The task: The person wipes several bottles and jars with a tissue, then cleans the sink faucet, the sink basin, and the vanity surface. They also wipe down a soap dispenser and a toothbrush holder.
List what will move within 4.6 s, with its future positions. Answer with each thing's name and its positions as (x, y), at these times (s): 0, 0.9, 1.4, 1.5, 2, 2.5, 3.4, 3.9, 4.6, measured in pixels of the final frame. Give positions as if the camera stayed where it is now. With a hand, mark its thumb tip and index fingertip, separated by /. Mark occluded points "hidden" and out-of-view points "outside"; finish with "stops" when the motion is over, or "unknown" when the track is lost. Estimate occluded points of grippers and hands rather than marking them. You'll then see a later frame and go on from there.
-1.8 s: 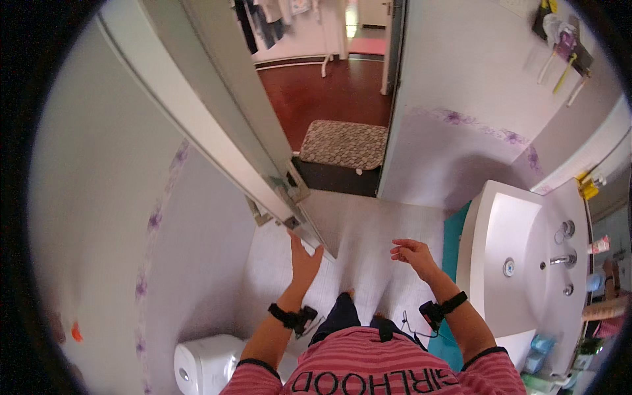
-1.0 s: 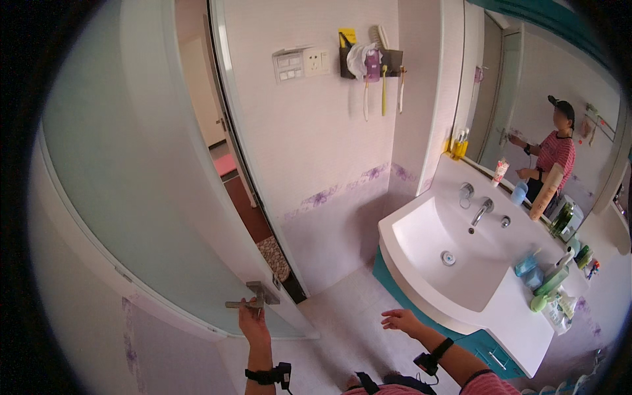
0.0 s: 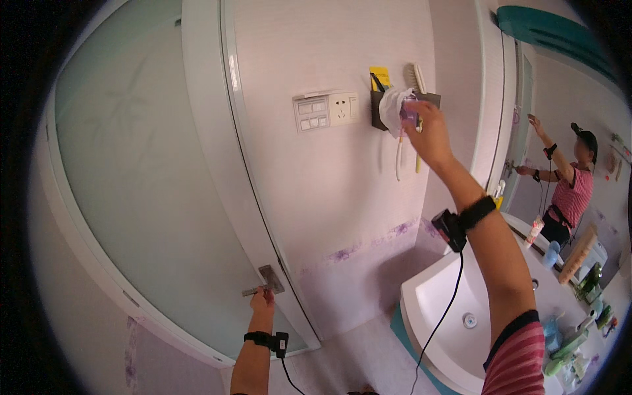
white door with frosted glass panel: (158, 188) (227, 236) stops
white tissue: (393, 109) (417, 75) (437, 290) (457, 306) (499, 317) (479, 311) hidden hidden (478, 311)
left hand: (256, 286)/(260, 285) (316, 269)/(321, 270) (435, 286)/(440, 281) (450, 294)/(453, 294) (475, 272)/(472, 277) (466, 261)/(471, 273) (489, 304)/(491, 311) (474, 298)/(479, 305) (476, 296)/(479, 293)
right hand: (406, 122)/(410, 104) (429, 64)/(425, 64) (442, 283)/(445, 273) (469, 301)/(472, 296) (507, 315)/(502, 311) (483, 308)/(481, 307) (485, 309)/(488, 304) (476, 301)/(475, 297) (486, 306)/(479, 303)

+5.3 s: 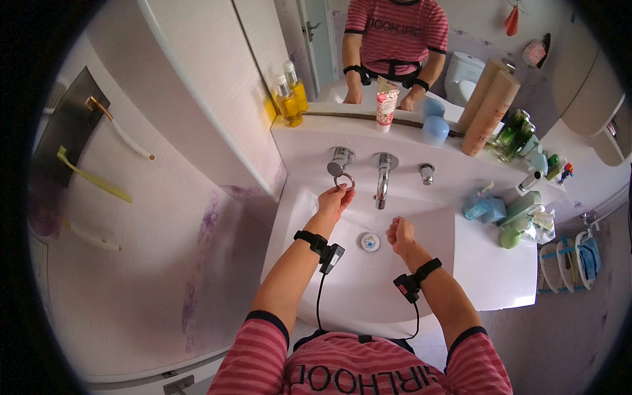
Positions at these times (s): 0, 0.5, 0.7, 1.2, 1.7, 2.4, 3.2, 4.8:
white tissue: (391, 224) (407, 226) (414, 227) (404, 215) (395, 219) (400, 210) (385, 226) (574, 60)
left hand: (345, 184)/(348, 186) (349, 186)/(352, 194) (368, 218)/(365, 218) (399, 220)/(394, 216) (380, 194)/(377, 196) (387, 197)/(395, 203) (382, 218)/(386, 206) (511, 136)/(491, 84)
right hand: (395, 218)/(397, 222) (416, 215)/(418, 222) (414, 215)/(411, 212) (404, 211)/(397, 208) (416, 203)/(409, 212) (445, 199)/(430, 199) (405, 237)/(411, 215) (576, 74)/(581, 67)

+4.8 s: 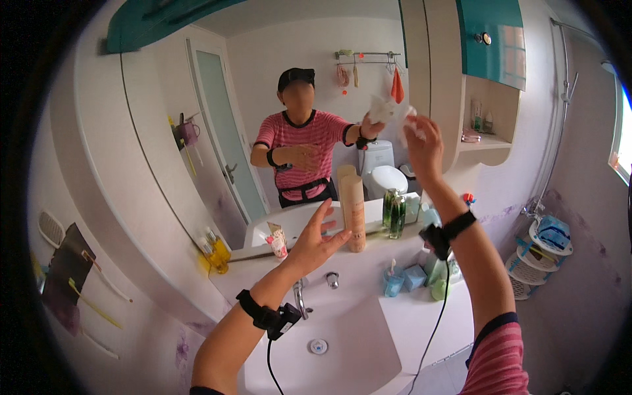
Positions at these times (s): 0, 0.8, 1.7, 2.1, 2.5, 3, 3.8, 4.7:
white tissue: (403, 118) (401, 104) (367, 69) (254, 154) (342, 59) (214, 139) (166, 157) (208, 171)
left hand: (351, 234)/(331, 200) (335, 240)/(327, 218) (278, 223)/(271, 205) (240, 229)/(236, 212) (212, 237)/(209, 221) (202, 241)/(199, 226) (192, 240)/(189, 227) (207, 250)/(202, 236)
right hand: (409, 130)/(411, 118) (405, 115)/(403, 105) (362, 84)/(365, 66) (270, 157)/(260, 152) (332, 63)/(342, 60) (230, 146)/(223, 143) (173, 172)/(165, 161) (221, 179)/(216, 169)

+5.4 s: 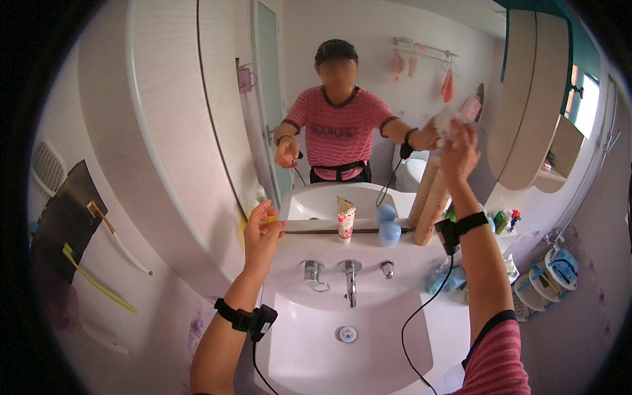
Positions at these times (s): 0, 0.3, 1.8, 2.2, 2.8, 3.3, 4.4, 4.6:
white tissue: (450, 125) (416, 120) (254, 227) (249, 231) (313, 241) (274, 292) (286, 309) (289, 303)
yellow pump bottle: (258, 228) (258, 228) (250, 279) (244, 294) (254, 294) (295, 320) (295, 309) (286, 302)
left hand: (277, 223)/(270, 202) (264, 233)/(252, 217) (266, 281)/(247, 273) (262, 297)/(243, 288) (270, 299)/(260, 288) (309, 330)/(309, 314) (310, 311)/(290, 299) (300, 304)/(280, 292)
right hand: (447, 138)/(453, 120) (409, 130)/(418, 114) (265, 234)/(260, 228) (261, 238)/(250, 236) (314, 252)/(311, 249) (290, 283)/(274, 281) (307, 317)/(291, 307) (309, 308)/(296, 300)

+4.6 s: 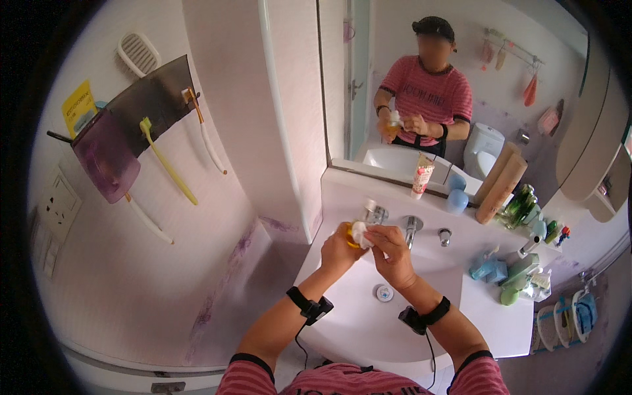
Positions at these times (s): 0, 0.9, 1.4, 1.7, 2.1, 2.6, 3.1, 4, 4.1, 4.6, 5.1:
white tissue: (360, 234) (387, 193) (376, 86) (363, 145) (374, 157) (462, 81) (404, 154) (385, 159) (386, 174) (469, 119) (422, 185)
yellow pump bottle: (355, 235) (343, 162) stops
white and pink floral tube: (422, 180) (422, 180) (422, 180) (422, 180) (422, 180) (422, 180) (382, 185) (363, 178) (367, 179) (379, 171) (383, 169)
left hand: (367, 242)/(351, 226) (355, 171)/(337, 156) (357, 170)/(337, 154) (351, 179)/(334, 160) (364, 194)/(356, 177) (426, 194)/(414, 178) (383, 194)/(372, 184) (369, 190)/(357, 179) (371, 189)/(359, 178) (382, 182)/(372, 170) (381, 185)/(371, 170)
right hand: (377, 245)/(369, 233) (389, 202)/(386, 197) (386, 99)/(380, 88) (373, 157)/(370, 150) (380, 177)/(377, 174) (470, 102)/(466, 88) (406, 168)/(404, 160) (393, 173)/(390, 169) (394, 182)/(393, 179) (476, 139)/(470, 130) (426, 193)/(423, 188)

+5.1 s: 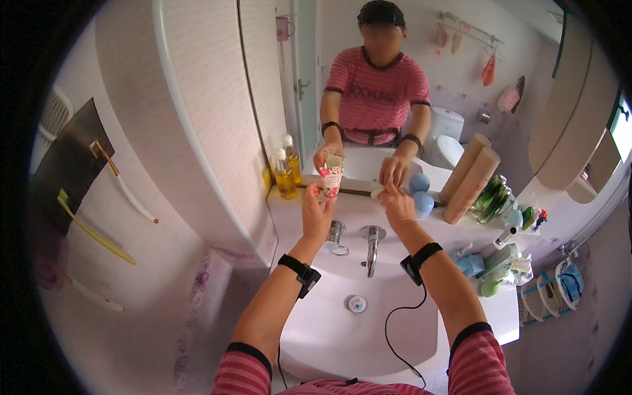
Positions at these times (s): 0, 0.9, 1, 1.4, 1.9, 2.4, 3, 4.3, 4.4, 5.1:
white tissue: (378, 192) (388, 232) (395, 233) (447, 227) (380, 202) (422, 185) (404, 198) (485, 230) (490, 223) (460, 152)
light blue round-topped jar: (422, 204) (422, 204) (422, 204) (419, 206) (372, 202) (373, 199) (379, 198) stops
tall peach spray can: (471, 186) (471, 186) (471, 186) (471, 186) (471, 186) (471, 186) (471, 186) (473, 180) (470, 178) (416, 207)
left hand: (332, 198)/(318, 184) (370, 224)/(364, 206) (375, 225)/(367, 206) (422, 217)/(404, 195) (375, 209)/(353, 193) (377, 209)/(361, 188) (381, 217)/(362, 193) (467, 208)/(450, 187) (464, 208)/(449, 188) (416, 236)/(396, 218)
right hand: (384, 199)/(379, 194) (396, 240)/(393, 235) (399, 245)/(396, 240) (451, 235)/(451, 228) (387, 210)/(382, 204) (424, 198)/(422, 193) (411, 200)/(407, 195) (488, 238)/(487, 229) (493, 234)/(493, 224) (461, 168)/(459, 161)

